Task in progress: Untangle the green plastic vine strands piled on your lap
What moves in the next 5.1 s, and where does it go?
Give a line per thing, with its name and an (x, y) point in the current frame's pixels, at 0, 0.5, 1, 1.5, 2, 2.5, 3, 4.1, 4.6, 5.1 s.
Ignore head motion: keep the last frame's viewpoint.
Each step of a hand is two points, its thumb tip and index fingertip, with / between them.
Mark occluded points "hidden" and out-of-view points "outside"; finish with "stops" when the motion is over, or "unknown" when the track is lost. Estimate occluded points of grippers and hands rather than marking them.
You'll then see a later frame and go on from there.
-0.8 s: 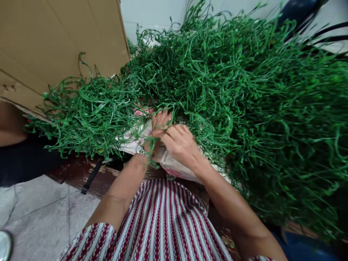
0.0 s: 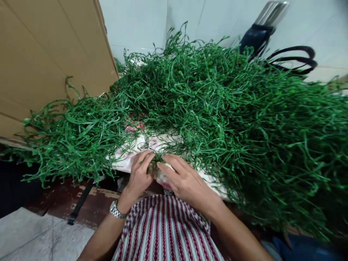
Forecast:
small bunch of green plastic vine strands: (156, 160) (155, 172) (171, 184) (164, 187) (169, 189) (176, 188) (173, 187) (172, 191) (170, 204) (164, 200)
left hand: (149, 164)/(156, 154) (149, 183)/(159, 179) unknown
right hand: (168, 172)/(159, 163) (168, 170)/(165, 167) (171, 181)/(167, 186) (164, 187)/(164, 194) (201, 189)/(194, 184) (183, 192)/(184, 190) (186, 189)/(186, 189) (180, 193)/(178, 193) (175, 212)/(176, 216) (193, 189)/(188, 184)

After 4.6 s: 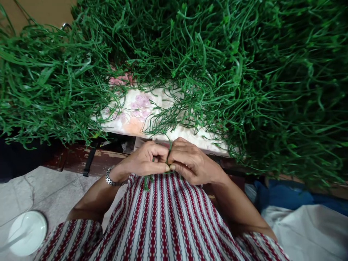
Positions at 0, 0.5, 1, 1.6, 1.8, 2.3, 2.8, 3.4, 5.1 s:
small bunch of green plastic vine strands: (166, 159) (159, 156) (166, 158) (168, 157) (168, 158) (168, 168) (169, 157) (168, 162) (162, 147)
left hand: (167, 167)/(156, 167) (164, 155)/(166, 157) (164, 158)/(162, 164) (165, 155)/(158, 164) (164, 157)/(156, 166) (170, 169)/(156, 176) (169, 154)/(166, 161) (168, 160)/(156, 168) (161, 113)/(164, 124)
right hand: (171, 166)/(172, 169) (193, 143)/(188, 138) (171, 157)/(168, 153) (174, 156)/(170, 152) (173, 156)/(171, 154) (172, 170)/(182, 174) (172, 155)/(169, 152) (170, 164)/(175, 167) outside

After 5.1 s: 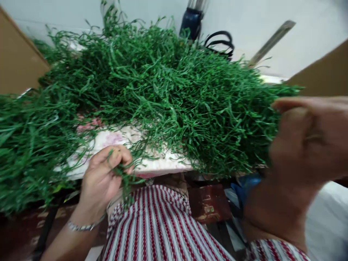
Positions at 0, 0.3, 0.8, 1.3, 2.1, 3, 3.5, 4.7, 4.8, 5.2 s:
small bunch of green plastic vine strands: (124, 178) (137, 161) (134, 169) (135, 176) (135, 176) (132, 191) (129, 199) (112, 186) (111, 183) (133, 174)
left hand: (120, 152)/(124, 159) (136, 141)/(139, 145) (130, 149)/(133, 154) (137, 164)/(137, 164) (137, 174)/(132, 183) (135, 176)/(127, 188) (131, 182)/(127, 192) (108, 160)/(110, 165) (108, 158)/(111, 163) (133, 156)/(138, 152)
right hand: (235, 137)/(229, 132) (137, 163)/(140, 163) (142, 165)/(142, 165) (140, 166)/(141, 160) (145, 181)/(140, 174) (135, 178)/(140, 181) (139, 185)/(141, 191) (140, 175)/(137, 181) (143, 168)/(137, 172) (137, 174)/(138, 175)

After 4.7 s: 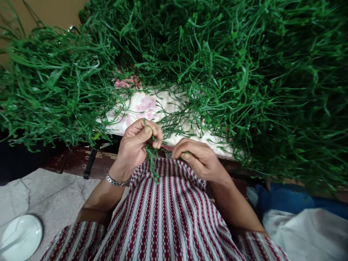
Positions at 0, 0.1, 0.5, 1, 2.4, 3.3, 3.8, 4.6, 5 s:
small bunch of green plastic vine strands: (153, 155) (152, 152) (177, 149) (192, 147) (186, 178) (178, 163) (172, 155) (182, 133) (177, 108)
left hand: (152, 125)/(152, 132) (152, 124)/(154, 130) (184, 129)/(190, 124) (189, 146)/(190, 148) (171, 171)/(170, 183) (184, 161)/(169, 167) (185, 155)/(171, 160) (183, 109)/(179, 116) (179, 88)/(173, 102)
right hand: (182, 152)/(176, 157) (187, 145)/(179, 148) (179, 149)/(179, 152) (197, 149)/(199, 150) (191, 176)/(189, 180) (183, 165)/(193, 168) (185, 158)/(185, 164) (205, 124)/(200, 133) (212, 94)/(206, 109)

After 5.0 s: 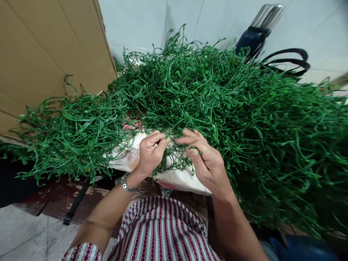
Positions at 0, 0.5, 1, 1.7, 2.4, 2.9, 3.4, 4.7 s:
small bunch of green plastic vine strands: (167, 152) (161, 150) (161, 154) (165, 159) (158, 160) (165, 161) (166, 161) (161, 168)
green plastic vine strand: hidden hidden hidden (174, 158) (210, 167) hidden hidden hidden
left hand: (169, 139)/(165, 147) (161, 137)/(162, 141) (163, 143)/(162, 147) (164, 143)/(163, 147) (159, 141)/(155, 145) (164, 140)/(160, 144) (171, 149)/(170, 152) (165, 164)/(163, 165)
right hand: (188, 147)/(186, 156) (163, 147)/(163, 144) (166, 150)/(166, 154) (167, 152)/(167, 157) (204, 164)/(200, 168) unknown

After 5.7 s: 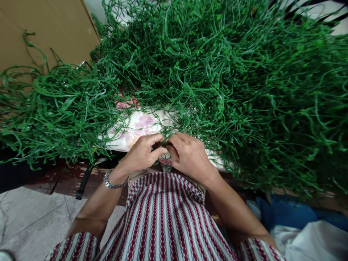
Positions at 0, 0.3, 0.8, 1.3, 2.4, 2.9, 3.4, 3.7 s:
small bunch of green plastic vine strands: (165, 145) (164, 146) (160, 159) (158, 157) (150, 140) (150, 135) (144, 133) (130, 130)
green plastic vine strand: hidden hidden hidden (166, 158) (189, 187) hidden hidden hidden
left hand: (164, 147)/(161, 150) (164, 149)/(157, 154) (165, 158)/(159, 164) (159, 147)/(156, 154) (153, 120)/(151, 128) (145, 117)/(145, 123) (143, 115)/(140, 122) (119, 109)/(118, 118)
right hand: (172, 145)/(170, 147) (171, 149)/(172, 153) (165, 159)/(167, 164) (171, 155)/(168, 159) (194, 167)/(186, 169) unknown

